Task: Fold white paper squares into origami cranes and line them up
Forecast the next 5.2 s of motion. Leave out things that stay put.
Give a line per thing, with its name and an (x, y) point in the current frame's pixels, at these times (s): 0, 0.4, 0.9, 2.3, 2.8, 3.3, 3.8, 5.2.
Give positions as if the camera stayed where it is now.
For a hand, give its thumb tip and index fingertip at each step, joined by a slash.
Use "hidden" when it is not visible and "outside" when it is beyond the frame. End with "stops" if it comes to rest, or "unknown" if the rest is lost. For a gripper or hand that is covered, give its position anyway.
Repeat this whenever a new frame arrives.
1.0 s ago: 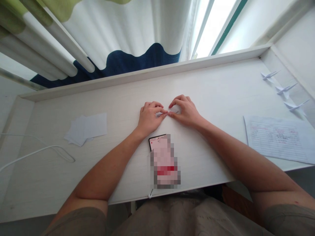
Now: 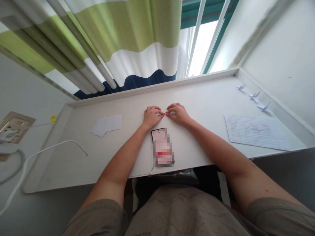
right hand: (166, 114)/(165, 115) (168, 114)/(166, 113) (165, 109)/(166, 107) (165, 111)/(165, 110) stops

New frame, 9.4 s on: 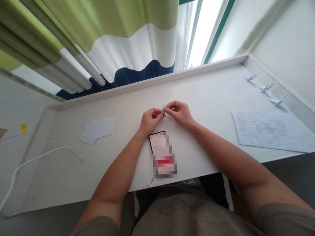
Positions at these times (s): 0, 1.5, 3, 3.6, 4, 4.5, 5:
right hand: (162, 109)/(167, 110) (165, 109)/(166, 109) (165, 109)/(166, 109) (165, 107)/(166, 110) (168, 105)/(168, 105) (165, 111)/(166, 112) (163, 113)/(167, 115)

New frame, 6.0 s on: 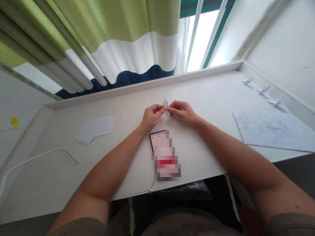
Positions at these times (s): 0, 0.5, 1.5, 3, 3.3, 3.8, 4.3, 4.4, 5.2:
right hand: (167, 108)/(169, 112) (167, 110)/(169, 114) (167, 111)/(167, 110) (166, 111)/(169, 109) (168, 109)/(169, 108) (167, 109)/(169, 112) (167, 112)/(169, 113) stops

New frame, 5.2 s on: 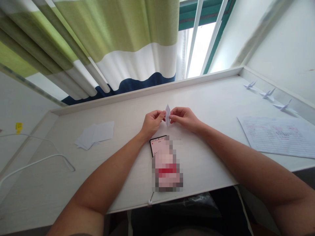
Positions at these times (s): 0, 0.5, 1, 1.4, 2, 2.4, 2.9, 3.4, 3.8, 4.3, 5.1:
left hand: (168, 110)/(166, 119) (169, 113)/(165, 115) (170, 115)/(167, 115) (173, 117)/(169, 115) (170, 114)/(168, 115) (170, 113)/(167, 115) (171, 113)/(167, 114) (172, 115)/(168, 115) (171, 114)/(168, 115) (173, 115)/(167, 116) (169, 113)/(163, 114)

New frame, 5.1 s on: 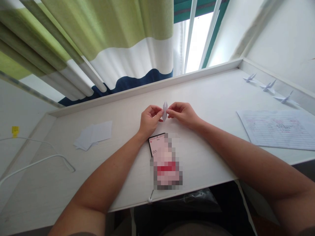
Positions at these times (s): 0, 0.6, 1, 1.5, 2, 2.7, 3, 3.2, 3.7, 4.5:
right hand: (164, 111)/(168, 112) (164, 111)/(169, 111) (165, 111)/(166, 112) (167, 114)/(166, 110) (167, 117)/(165, 109) (166, 115)/(164, 116) (166, 116)/(162, 115) (165, 118)/(161, 116) (165, 119)/(163, 121) (164, 111)/(170, 113)

